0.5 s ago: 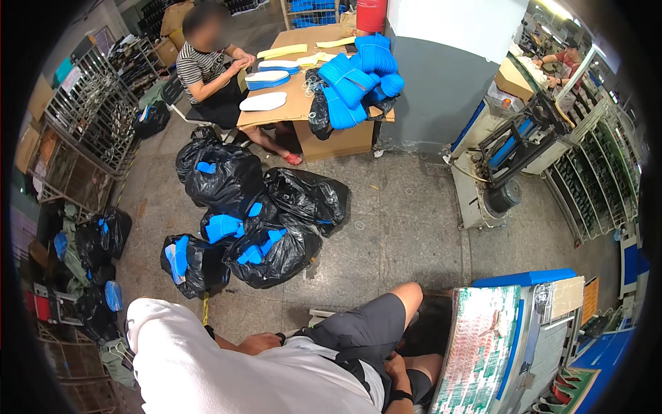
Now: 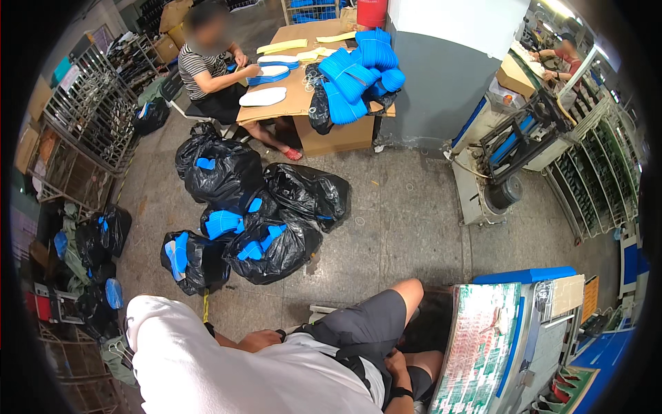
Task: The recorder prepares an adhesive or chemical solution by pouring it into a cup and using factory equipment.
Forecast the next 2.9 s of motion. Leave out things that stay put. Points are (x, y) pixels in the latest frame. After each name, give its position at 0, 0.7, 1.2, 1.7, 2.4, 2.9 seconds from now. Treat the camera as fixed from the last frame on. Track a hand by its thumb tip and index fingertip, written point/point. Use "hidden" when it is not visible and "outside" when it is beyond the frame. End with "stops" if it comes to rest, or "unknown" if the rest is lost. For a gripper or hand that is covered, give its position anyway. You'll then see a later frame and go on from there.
right hand: (384, 359)/(386, 353) (384, 358)/(386, 354) (384, 360)/(387, 353) (384, 360)/(386, 352) (452, 358)/(447, 351) outside

